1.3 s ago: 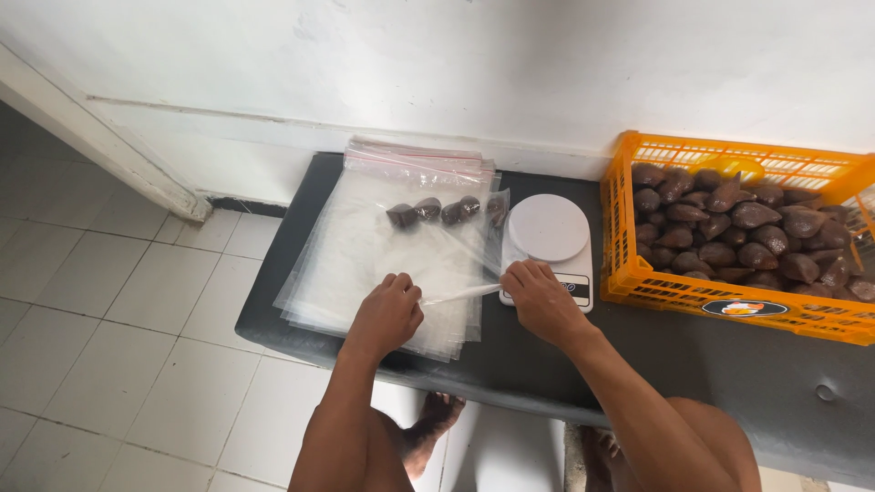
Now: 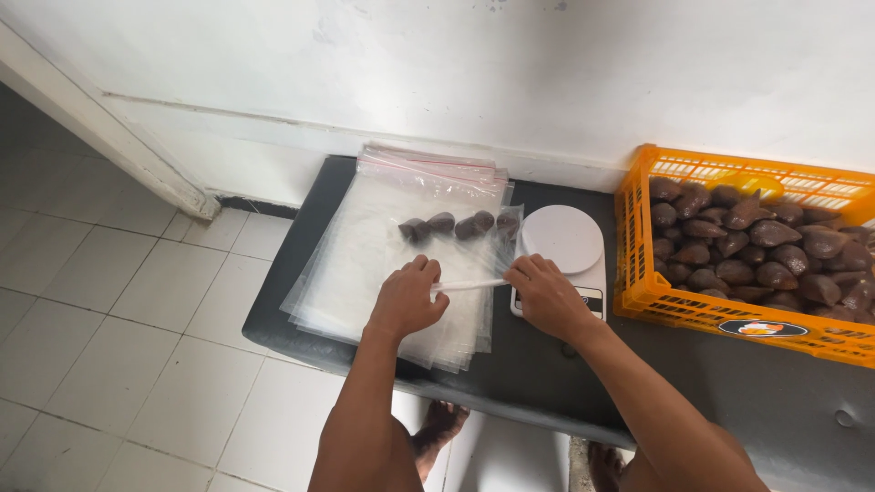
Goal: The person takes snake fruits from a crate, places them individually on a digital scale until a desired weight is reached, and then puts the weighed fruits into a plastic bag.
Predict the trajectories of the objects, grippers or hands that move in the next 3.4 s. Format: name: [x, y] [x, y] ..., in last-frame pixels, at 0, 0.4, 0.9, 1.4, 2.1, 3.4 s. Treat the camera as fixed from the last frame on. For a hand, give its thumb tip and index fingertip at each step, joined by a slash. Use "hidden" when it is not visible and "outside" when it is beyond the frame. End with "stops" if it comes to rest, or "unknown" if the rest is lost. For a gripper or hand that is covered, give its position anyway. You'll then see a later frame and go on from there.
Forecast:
clear plastic bag of snake fruits: [461, 246] [455, 244] [456, 240] [457, 236] [464, 234] [508, 273]
left hand: [439, 292]/[434, 287] [418, 273]/[423, 269] [427, 268]/[428, 267] [442, 267]/[444, 262] [436, 261]/[438, 254] [473, 271]/[470, 269]
right hand: [520, 285]/[509, 283] [489, 280]/[492, 269] [490, 264]/[490, 260] [508, 253]/[489, 250] [502, 241]/[485, 238] [538, 252]/[531, 259]

